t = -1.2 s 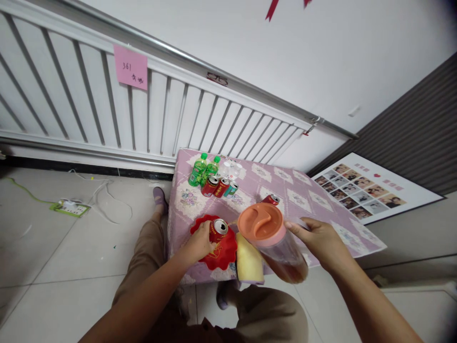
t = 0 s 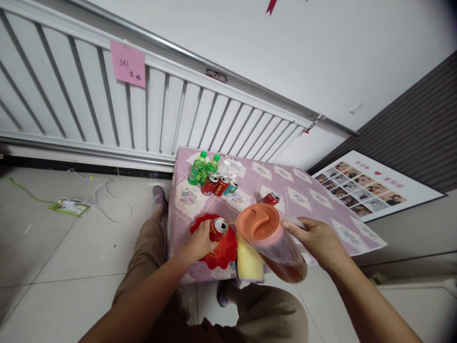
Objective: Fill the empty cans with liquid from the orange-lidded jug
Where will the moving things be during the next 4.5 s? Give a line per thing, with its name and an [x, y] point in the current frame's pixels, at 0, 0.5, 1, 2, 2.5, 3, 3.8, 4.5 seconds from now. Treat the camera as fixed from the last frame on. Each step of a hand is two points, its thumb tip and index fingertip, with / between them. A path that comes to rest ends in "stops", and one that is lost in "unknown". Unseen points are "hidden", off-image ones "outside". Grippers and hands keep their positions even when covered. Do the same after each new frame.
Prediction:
clear jug with orange lid: [271, 242] [268, 241] [268, 241] [267, 241] [265, 242] [263, 243] [263, 206] [250, 199]
right hand: [281, 222]/[299, 236] [280, 221]/[294, 235] [278, 221]/[294, 233] [277, 221]/[292, 234] [276, 222]/[292, 236] [278, 225]/[293, 240] [284, 206]/[281, 215] [270, 213]/[268, 211]

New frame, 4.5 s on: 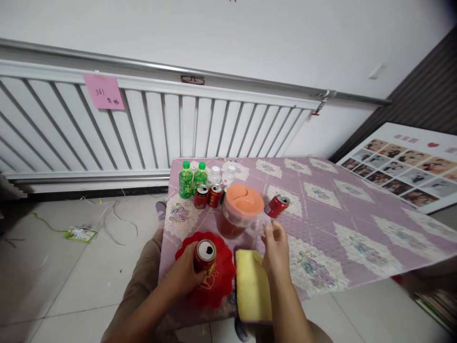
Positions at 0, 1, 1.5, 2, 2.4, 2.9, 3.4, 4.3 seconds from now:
folded yellow cloth: [252, 286] [248, 272] [212, 247] [218, 250] [216, 258] [235, 275] [219, 258] [223, 304]
right hand: [266, 225]/[267, 222] [250, 276]/[248, 261] [216, 257]/[201, 238] [218, 257]/[211, 241] [221, 270]/[212, 251] [238, 278]/[229, 258] [224, 273]/[210, 254] [226, 301]/[219, 273]

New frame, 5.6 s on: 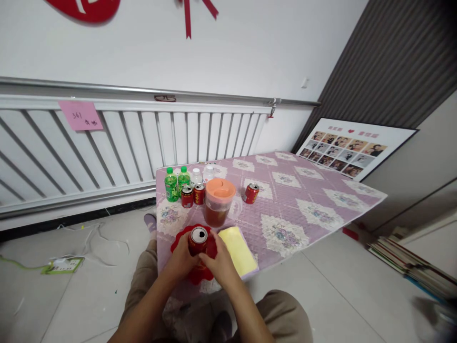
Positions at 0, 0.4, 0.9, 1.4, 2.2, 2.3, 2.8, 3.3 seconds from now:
red drink can: [198, 242] [203, 245] [243, 234] [272, 226] [258, 208] [259, 208] [249, 201] [244, 195]
left hand: [201, 255]/[196, 230] [199, 260]/[199, 234] [179, 218]/[177, 213] [175, 219]/[175, 219] [177, 220]/[175, 221] stops
right hand: [202, 255]/[209, 230] [197, 260]/[201, 231] [236, 242]/[242, 225] [263, 226]/[272, 223] [252, 213]/[259, 207] [252, 216]/[258, 210] [243, 209]/[250, 206] [239, 204]/[245, 200]

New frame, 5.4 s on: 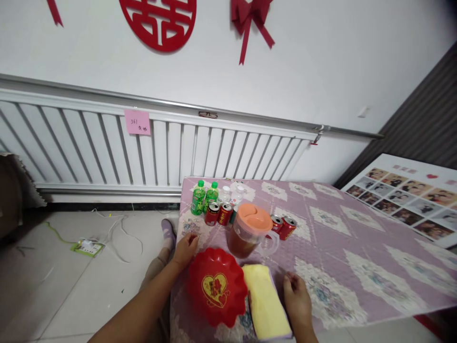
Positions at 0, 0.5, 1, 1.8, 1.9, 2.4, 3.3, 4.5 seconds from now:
red drink can: [212, 214] [212, 214] [213, 213] [211, 221] [211, 231] [213, 265] [215, 270] [216, 269]
left hand: [196, 238]/[198, 238] [209, 224]/[203, 214] [218, 222]/[212, 210] [215, 231]/[209, 218] [215, 241]/[209, 224] [214, 281]/[209, 250] [217, 288]/[212, 259] [214, 287]/[214, 256]
right hand: [284, 275]/[287, 275] [284, 276]/[284, 276] [285, 276]/[282, 275] [282, 277]/[280, 273] [282, 276]/[280, 273] [281, 277]/[279, 274] [282, 276]/[282, 275] [286, 265]/[283, 271]

